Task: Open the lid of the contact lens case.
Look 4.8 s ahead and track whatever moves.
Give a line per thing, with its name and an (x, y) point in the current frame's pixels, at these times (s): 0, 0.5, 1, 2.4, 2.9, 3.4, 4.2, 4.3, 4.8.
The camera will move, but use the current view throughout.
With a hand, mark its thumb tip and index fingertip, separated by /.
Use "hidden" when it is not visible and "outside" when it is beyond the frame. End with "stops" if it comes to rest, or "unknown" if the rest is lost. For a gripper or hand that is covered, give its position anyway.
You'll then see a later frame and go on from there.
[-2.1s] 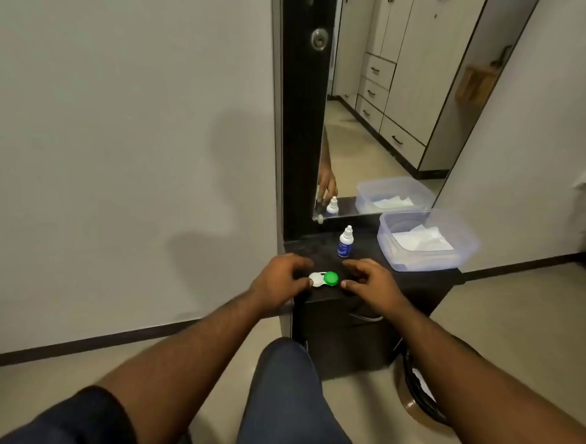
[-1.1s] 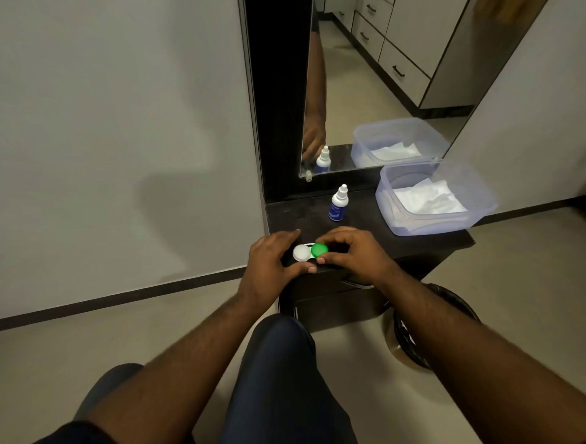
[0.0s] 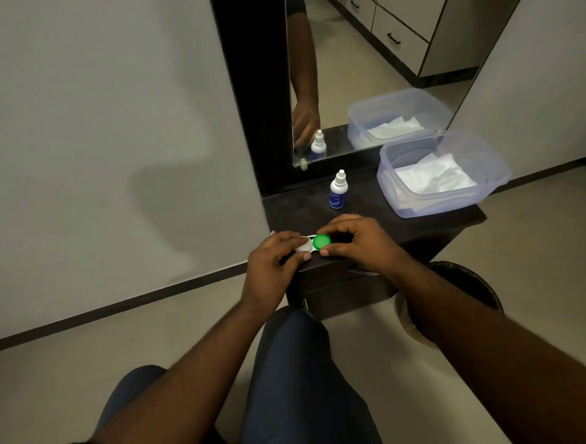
white contact lens case: (312, 244) (312, 245) (312, 246) (314, 247) (314, 247) (313, 248) (315, 246) (316, 247) (404, 251)
clear lens case lid: (303, 244) (298, 219) stops
green lens case lid: (321, 242) (322, 243) (322, 243) (324, 244) (324, 244) (324, 242) (322, 217) stops
left hand: (306, 251)/(307, 234) (293, 202)/(294, 208) (314, 258)/(305, 233) (314, 258)/(306, 243) (313, 258)/(306, 244) (313, 257)/(306, 243) (313, 258)/(306, 242) (313, 258)/(306, 242) (399, 265)/(394, 244)
right hand: (322, 252)/(316, 230) (320, 254)/(316, 232) (321, 255)/(316, 232) (323, 260)/(311, 230) (328, 259)/(310, 234) (327, 253)/(308, 246) (321, 223)/(324, 206) (324, 223)/(329, 205) (408, 269)/(415, 236)

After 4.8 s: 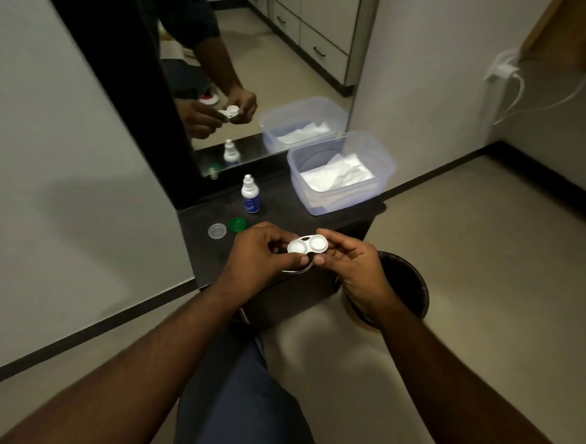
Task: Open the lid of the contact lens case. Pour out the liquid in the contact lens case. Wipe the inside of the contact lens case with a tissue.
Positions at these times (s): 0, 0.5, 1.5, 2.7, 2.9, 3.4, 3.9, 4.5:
white contact lens case: (308, 245) (427, 232) hidden (267, 244) (252, 249) (260, 249) stops
white tissue: (337, 172) (337, 172) (337, 172) (337, 172) (337, 172) (337, 172) (325, 178) (333, 144)
left hand: (305, 259)/(301, 240) (376, 232)/(376, 205) (369, 218)/(375, 212) (261, 237)/(261, 241) (246, 242)/(246, 247) (251, 241)/(252, 246) (252, 241)/(252, 246) (250, 242)/(248, 249)
right hand: (316, 262)/(319, 230) (428, 241)/(435, 223) (426, 233)/(416, 227) (274, 256)/(271, 231) (267, 258)/(265, 225) (333, 179)/(326, 172) (325, 184)/(320, 181) (329, 122)/(322, 119)

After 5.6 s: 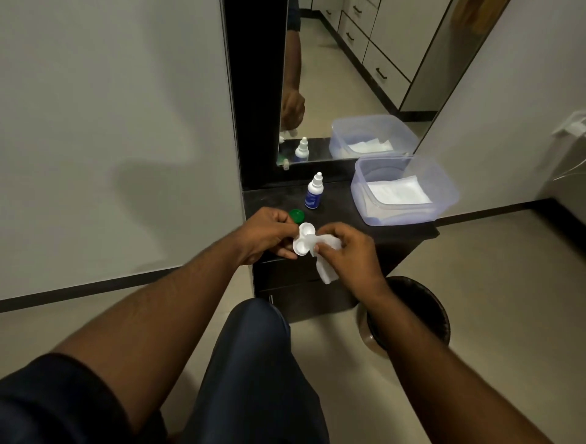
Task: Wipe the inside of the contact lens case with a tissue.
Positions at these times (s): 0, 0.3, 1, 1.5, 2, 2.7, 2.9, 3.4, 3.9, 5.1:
white tissue: (325, 255) (313, 249) (312, 256) (308, 246) (310, 253) (313, 263) (301, 244) (308, 253) (314, 263) (308, 256)
right hand: (317, 245)/(316, 232) (309, 255)/(303, 245) (301, 244)/(302, 235) (306, 242)/(305, 232) (321, 253)/(298, 239) (314, 236)/(308, 236) (302, 244)/(302, 234) (306, 248)/(292, 240) (312, 240)/(301, 240) (304, 235)/(296, 235)

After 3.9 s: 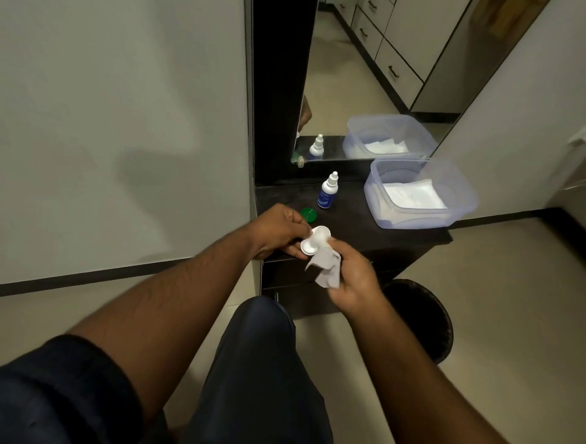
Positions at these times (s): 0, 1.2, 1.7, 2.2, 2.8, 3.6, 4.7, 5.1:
white tissue: (326, 264) (321, 258) (322, 257) (313, 254) (315, 264) (319, 268) (309, 258) (328, 260)
right hand: (325, 241)/(313, 240) (318, 236)/(310, 235) (315, 241)/(314, 232) (307, 238)/(312, 237) (310, 242)/(315, 240) (306, 243)/(307, 239) (312, 240)/(319, 243) (314, 241)/(314, 240)

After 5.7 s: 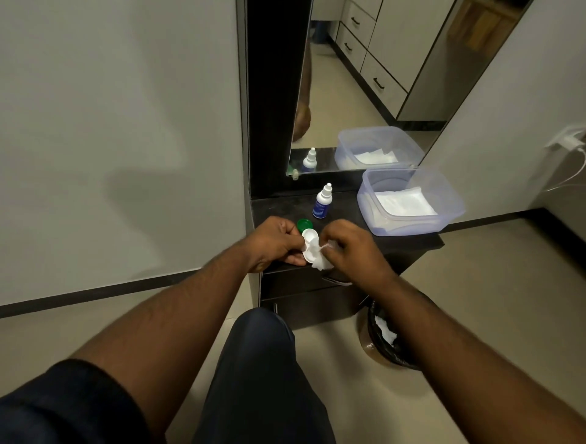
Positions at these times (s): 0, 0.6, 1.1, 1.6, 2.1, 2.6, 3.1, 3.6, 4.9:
white tissue: (319, 256) (310, 253) (332, 265) (311, 255) (328, 263) (347, 271) (321, 253) (316, 292) (314, 263)
right hand: (326, 250)/(322, 245) (327, 274)/(320, 261) (331, 250)/(325, 244) (309, 255)/(310, 248) (329, 259)/(323, 252) (343, 252)/(343, 248) (315, 251)/(316, 242) (301, 273)/(304, 276) (313, 269)/(312, 261)

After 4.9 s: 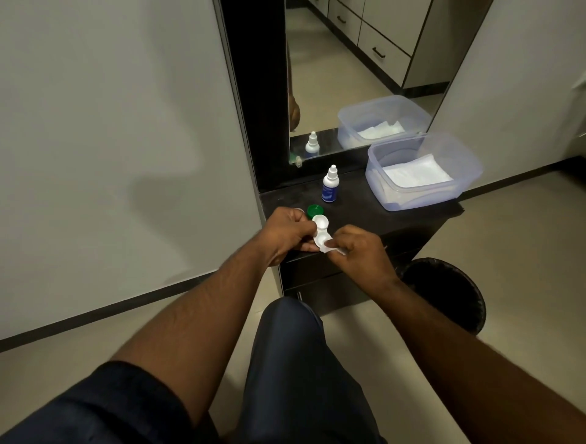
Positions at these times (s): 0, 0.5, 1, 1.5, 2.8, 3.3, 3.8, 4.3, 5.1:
white tissue: (329, 246) (327, 241) (341, 235) (323, 242) (341, 256) (347, 255) (316, 245) (360, 253) (354, 202)
right hand: (328, 253)/(327, 245) (321, 241)/(324, 237) (330, 228)/(328, 218) (328, 244)/(316, 237) (331, 238)/(330, 240) (332, 243)/(330, 236) (317, 252)/(317, 239) (360, 227)/(365, 225) (355, 202)/(372, 199)

